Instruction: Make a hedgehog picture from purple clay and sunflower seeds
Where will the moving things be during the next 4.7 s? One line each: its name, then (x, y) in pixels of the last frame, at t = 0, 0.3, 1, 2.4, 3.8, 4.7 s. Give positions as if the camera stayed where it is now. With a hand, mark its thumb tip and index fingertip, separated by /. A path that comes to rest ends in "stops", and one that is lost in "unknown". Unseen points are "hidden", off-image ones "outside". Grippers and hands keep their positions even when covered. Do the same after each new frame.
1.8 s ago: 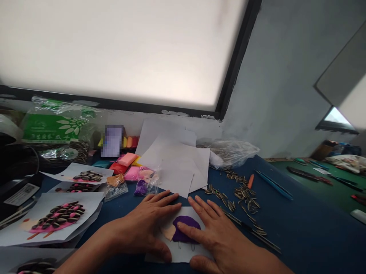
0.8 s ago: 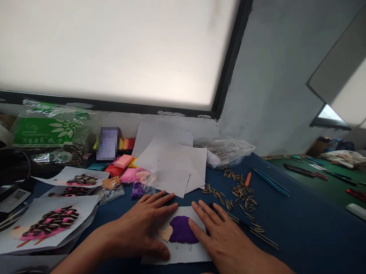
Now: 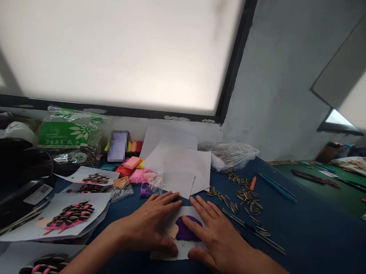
clear bag of purple clay: (148, 190) (151, 190) (159, 190) (160, 187) (170, 191) (178, 182)
left hand: (176, 255)/(183, 204) (158, 191)/(165, 186) (152, 194)/(157, 192) (162, 185)/(163, 183) (171, 189)/(169, 176) (163, 186)/(165, 183)
right hand: (186, 256)/(181, 218) (199, 221)/(191, 204) (213, 209)/(199, 205) (177, 194)/(176, 184) (180, 186)/(176, 188) (188, 183)/(186, 182)

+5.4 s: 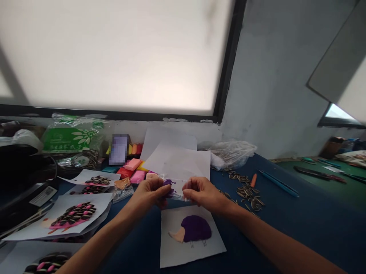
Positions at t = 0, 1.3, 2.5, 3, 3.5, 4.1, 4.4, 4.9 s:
clear bag of purple clay: (172, 187) (173, 189) (177, 190) (179, 191) (178, 194) (173, 193) (173, 192) hidden
clear bag of orange clay: (122, 186) (122, 186) (122, 186) (122, 186) (133, 183) (147, 178) (155, 176) (174, 193)
clear bag with pink clay scraps: hidden (158, 194) (163, 190) (148, 199) stops
left hand: (175, 185)/(169, 191) (165, 186)/(164, 187) (155, 192)/(166, 181) (143, 192)/(157, 182) (127, 200)/(146, 177) (136, 187)/(145, 176) (159, 173)/(160, 164) (179, 186)/(174, 187)
right hand: (183, 193)/(183, 194) (189, 187)/(180, 180) (184, 190)/(179, 181) (185, 185)/(178, 177) (184, 196)/(181, 195) (179, 192)/(174, 195) (174, 182)/(170, 174) (181, 193)/(186, 203)

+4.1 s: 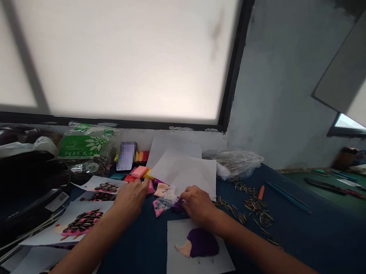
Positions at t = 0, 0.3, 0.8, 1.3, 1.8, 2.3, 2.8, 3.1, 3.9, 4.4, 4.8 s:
clear bag of orange clay: (154, 188) (162, 185) (181, 204) (182, 204) (185, 207) (185, 209) (186, 209) (187, 209) (186, 208) (188, 209) (189, 211)
left hand: (142, 195)/(150, 184) (166, 182)/(166, 173) (186, 197)/(180, 198) (187, 199)/(177, 198) (186, 202)/(182, 200) (186, 200)/(182, 205) (188, 205)/(184, 204) (189, 204)/(183, 206) (189, 202)/(181, 211) (192, 208)/(186, 219) (192, 210)/(190, 220)
right hand: (184, 202)/(178, 205) (180, 192)/(176, 183) (187, 204)/(192, 214) (194, 204)/(192, 210) (192, 210)/(191, 214) (192, 203)/(190, 216) (194, 210)/(189, 218) (191, 210)/(189, 216) (190, 204)/(190, 212) (190, 208)/(195, 217) (193, 215)/(195, 218)

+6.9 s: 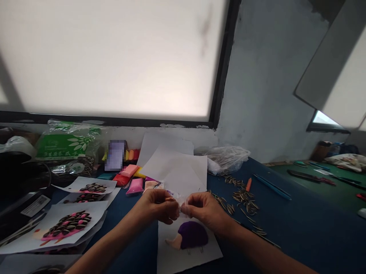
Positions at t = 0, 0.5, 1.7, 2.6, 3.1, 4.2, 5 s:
clear bag with pink clay scraps: hidden hidden (150, 210) (156, 201) hidden hidden hidden
left hand: (183, 201)/(174, 208) (182, 206)/(175, 201) (163, 195)/(164, 189) (159, 200)/(163, 195) (165, 223)/(168, 215) (162, 229)/(170, 214) (164, 229)/(170, 214)
right hand: (178, 207)/(184, 214) (177, 210)/(177, 212) (186, 199)/(180, 199) (185, 217)/(180, 225) (180, 223)/(177, 232) (170, 235)/(167, 241) (174, 238)/(163, 238)

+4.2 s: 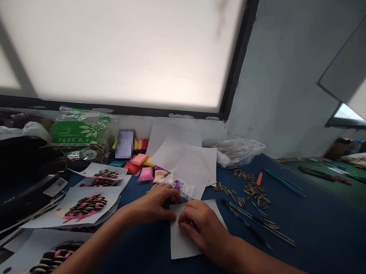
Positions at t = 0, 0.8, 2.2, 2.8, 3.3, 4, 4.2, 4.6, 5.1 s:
right hand: (182, 223)/(179, 229) (186, 227)/(175, 225) (189, 237)/(177, 233) (180, 227)/(177, 230) (181, 222)/(181, 229) (184, 230)/(176, 227) (182, 225)/(177, 230) (182, 225)/(177, 230) (185, 223)/(179, 229)

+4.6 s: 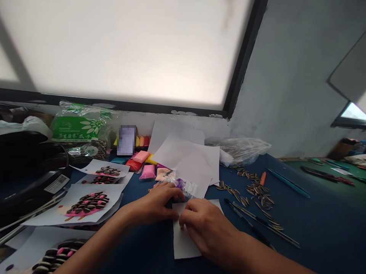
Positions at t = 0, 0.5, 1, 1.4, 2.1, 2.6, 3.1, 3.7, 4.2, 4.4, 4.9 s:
right hand: (185, 225)/(180, 230) (188, 222)/(182, 228) (185, 222)/(182, 224) (198, 219)/(191, 228) (191, 227)/(189, 237) (190, 225)/(190, 236) (193, 233)/(180, 228) (195, 229)/(182, 230) (192, 227)/(185, 233) (195, 228)/(188, 234) (191, 232)/(184, 237)

